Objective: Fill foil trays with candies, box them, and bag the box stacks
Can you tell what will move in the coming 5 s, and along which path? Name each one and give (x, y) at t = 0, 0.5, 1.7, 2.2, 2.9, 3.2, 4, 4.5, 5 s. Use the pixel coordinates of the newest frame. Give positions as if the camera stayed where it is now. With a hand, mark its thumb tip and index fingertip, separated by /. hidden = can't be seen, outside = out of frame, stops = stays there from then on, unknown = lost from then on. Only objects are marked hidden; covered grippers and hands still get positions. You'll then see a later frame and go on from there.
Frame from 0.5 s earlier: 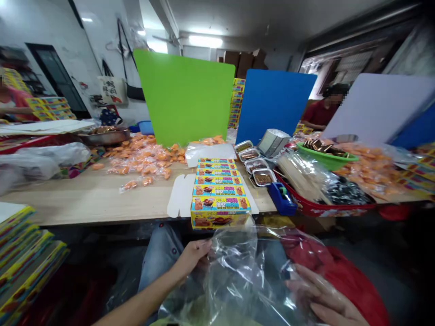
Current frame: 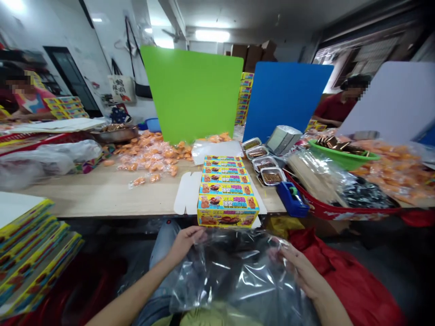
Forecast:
clear plastic bag: (235, 276) (240, 273) (234, 262) (229, 246) (230, 250) (231, 256) (231, 243) (229, 229) (228, 226)
stack of yellow candy boxes: (226, 191) (226, 191) (226, 191) (226, 191) (227, 197) stops
left hand: (205, 231)/(208, 232) (200, 227)/(196, 240) (182, 238)/(183, 235) (191, 209)/(193, 217) (197, 218)/(197, 223) (188, 224)/(186, 235) (189, 203)/(187, 210) (193, 187)/(192, 191) (191, 177)/(189, 184)
right hand: (283, 244)/(273, 240) (278, 246)/(275, 245) (259, 234)/(258, 240) (259, 222)/(255, 230) (257, 232)/(257, 243) (262, 244)/(257, 243) (271, 222)/(271, 224) (261, 199)/(262, 206) (260, 199)/(262, 199)

